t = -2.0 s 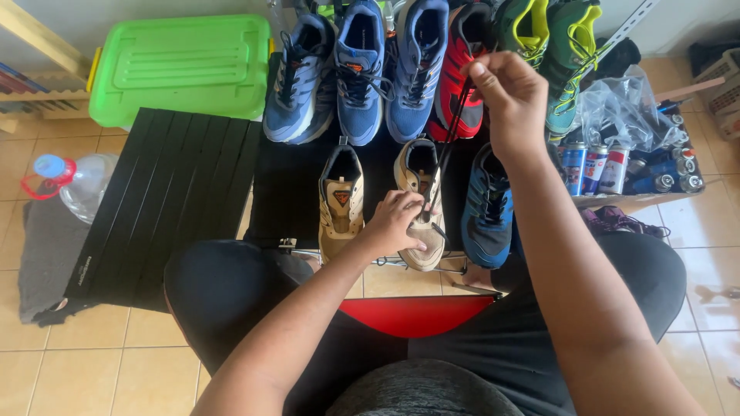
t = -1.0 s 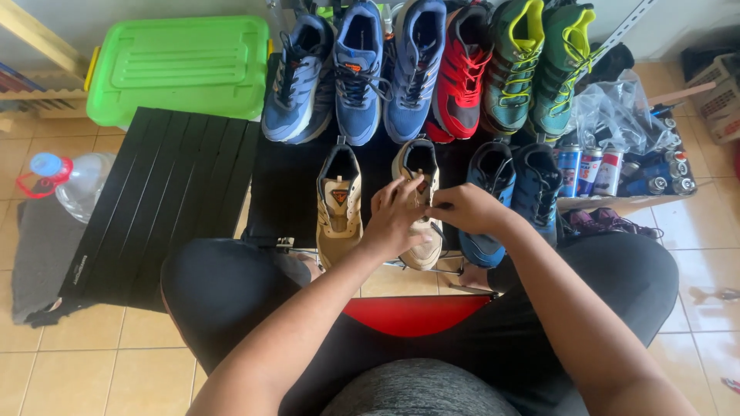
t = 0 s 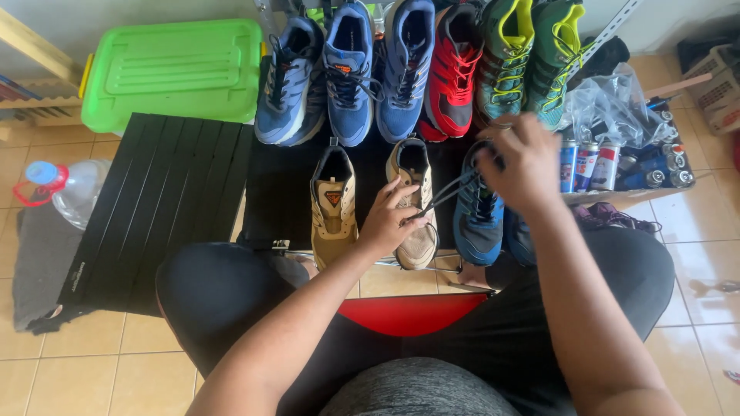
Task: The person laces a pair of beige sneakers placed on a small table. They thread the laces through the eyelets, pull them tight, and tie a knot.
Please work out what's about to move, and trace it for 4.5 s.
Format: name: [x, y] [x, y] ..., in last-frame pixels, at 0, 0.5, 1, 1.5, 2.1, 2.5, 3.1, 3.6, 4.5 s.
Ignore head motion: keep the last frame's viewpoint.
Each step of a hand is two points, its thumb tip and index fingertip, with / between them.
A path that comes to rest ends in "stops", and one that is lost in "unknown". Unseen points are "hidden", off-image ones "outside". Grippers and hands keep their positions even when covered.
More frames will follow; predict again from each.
black shoelace: [449, 192] [427, 218] [430, 232] [419, 220] [432, 208] [430, 207] [434, 217] [415, 176] [416, 207]
left hand: [428, 220]/[420, 214] [405, 227]/[412, 206] [409, 252]/[402, 230] [413, 237]/[416, 196] [427, 248]/[424, 209] [422, 235]/[419, 205] [440, 228]/[433, 224] [334, 152]/[337, 160] [392, 205]/[390, 167]
right hand: [485, 150]/[484, 136] [433, 235]/[442, 231] [432, 255]/[445, 257] [429, 201]/[428, 212] [456, 176]/[449, 185] [457, 174]/[451, 186] [453, 175]/[446, 187] [501, 159]/[505, 170] [425, 214]/[414, 221]

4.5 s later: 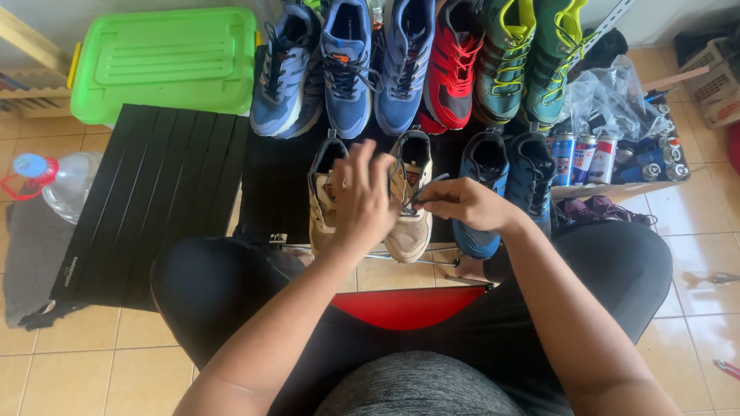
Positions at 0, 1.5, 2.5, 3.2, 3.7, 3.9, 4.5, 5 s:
black shoelace: [416, 199] [455, 187] [448, 220] [420, 212] [432, 209] [421, 207] [423, 216] [421, 217]
left hand: [392, 196]/[390, 157] [421, 218]/[424, 211] [426, 228]/[422, 230] [412, 184]/[415, 180] [410, 197]/[424, 185] [425, 201]/[430, 185] [413, 194]/[409, 197] [416, 208]/[416, 203]
right hand: [426, 206]/[414, 212] [536, 133]/[571, 121] [671, 124]/[656, 123] [441, 211]/[437, 214] [470, 205]/[470, 200] [427, 208]/[424, 188] [439, 205]/[438, 202] [432, 210]/[434, 212]

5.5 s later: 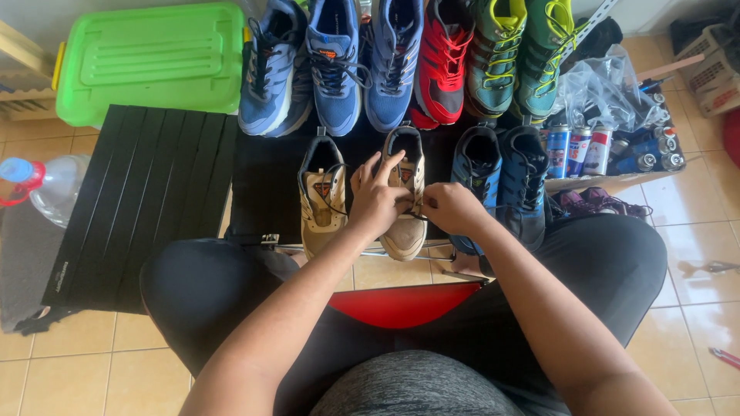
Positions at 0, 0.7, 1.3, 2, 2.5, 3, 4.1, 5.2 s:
black shoelace: [414, 214] [415, 214] [393, 187] [418, 207] [380, 184] [378, 182] [409, 177] [398, 197]
left hand: [409, 204]/[408, 198] [411, 205]/[409, 199] [343, 147]/[344, 148] [408, 197]/[408, 198] [290, 139]/[290, 142] [310, 146]/[312, 132] [355, 151]/[349, 173] [378, 190]/[380, 182]
right hand: [423, 206]/[428, 209] [420, 205]/[421, 206] [424, 193]/[423, 193] [427, 199]/[420, 192] [426, 196]/[425, 194] [423, 196]/[423, 193] [495, 155]/[493, 169] [417, 212]/[437, 220]

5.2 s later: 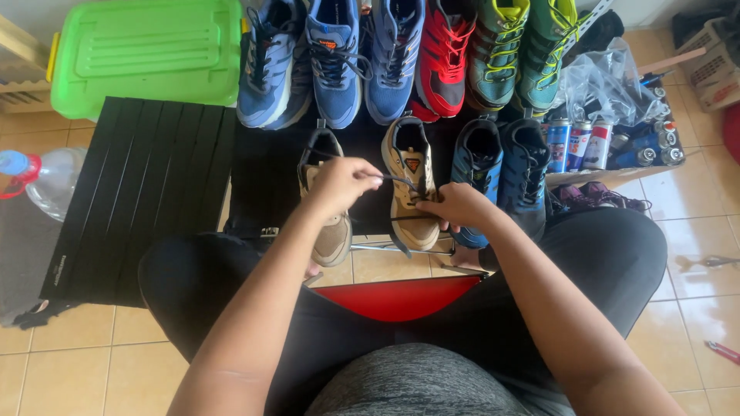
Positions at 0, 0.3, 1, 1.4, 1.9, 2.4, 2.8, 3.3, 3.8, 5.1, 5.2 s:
black shoelace: [400, 190] [390, 187] [387, 187] [389, 187] [389, 188] [392, 190] [392, 190] [399, 205] [415, 208] [423, 178] [425, 176]
left hand: [380, 182]/[382, 175] [386, 195]/[385, 192] [379, 197]/[378, 203] [380, 200]/[375, 214] [384, 191]/[383, 191] [387, 196]/[386, 197] [390, 196]/[385, 198] [396, 210]/[393, 173] [404, 215]/[399, 164] [405, 228]/[401, 177] [407, 227]/[405, 176]
right hand: [419, 206]/[438, 214] [418, 204]/[428, 204] [401, 196]/[402, 193] [402, 198]/[399, 192] [401, 196]/[396, 190] [401, 197]/[396, 190] [401, 196]/[396, 188] [401, 194]/[393, 187] [460, 146]/[449, 147] [517, 123]/[515, 121] [527, 118]/[533, 122]

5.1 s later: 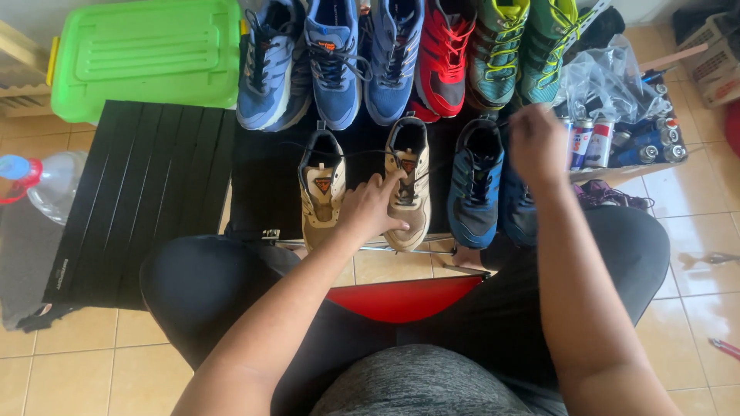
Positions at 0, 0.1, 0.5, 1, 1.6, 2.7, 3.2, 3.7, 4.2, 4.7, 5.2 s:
black shoelace: [423, 178] [426, 176] [410, 190] [417, 198] [415, 194] [400, 185] [413, 191] [423, 201] [415, 196] [422, 202] [411, 189]
left hand: [407, 229]/[402, 178] [408, 227]/[406, 177] [407, 227]/[401, 182] [411, 226]/[406, 190] [409, 205]/[413, 197] [288, 108]/[300, 115] [313, 139]/[309, 114] [419, 215]/[401, 186] [400, 213]/[401, 196] [422, 205]/[417, 201] [264, 105]/[279, 119]
right hand: [518, 123]/[516, 120] [528, 117]/[533, 121] [434, 187]/[433, 153] [431, 207]/[431, 206] [412, 184]/[413, 178] [507, 132]/[501, 116] [493, 183]/[499, 184] [441, 213]/[440, 208] [426, 195]/[425, 178] [425, 194]/[418, 192] [590, 104]/[589, 112]

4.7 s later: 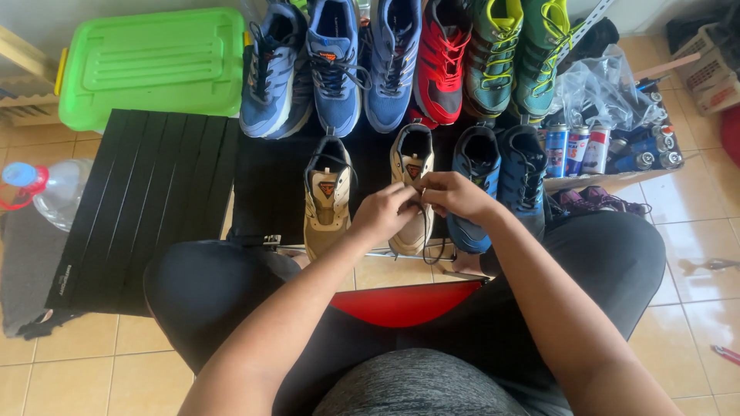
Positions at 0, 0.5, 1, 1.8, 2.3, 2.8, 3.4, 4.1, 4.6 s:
black shoelace: [421, 206] [409, 193] [416, 192] [404, 181] [404, 190] [404, 197] [406, 194] [434, 171] [417, 185]
left hand: [421, 209]/[415, 205] [266, 112]/[282, 125] [381, 174]/[392, 146] [358, 160]/[361, 154] [399, 189]/[401, 184] [392, 192]/[390, 193] [398, 197]/[409, 170] [409, 204]/[400, 176] [402, 221]/[391, 184]
right hand: [424, 198]/[417, 196] [582, 110]/[580, 117] [451, 201]/[457, 219] [434, 174]/[427, 183] [410, 187]/[407, 175] [408, 189]/[405, 183] [405, 191]/[402, 187] [527, 111]/[556, 87] [425, 161]/[425, 162]

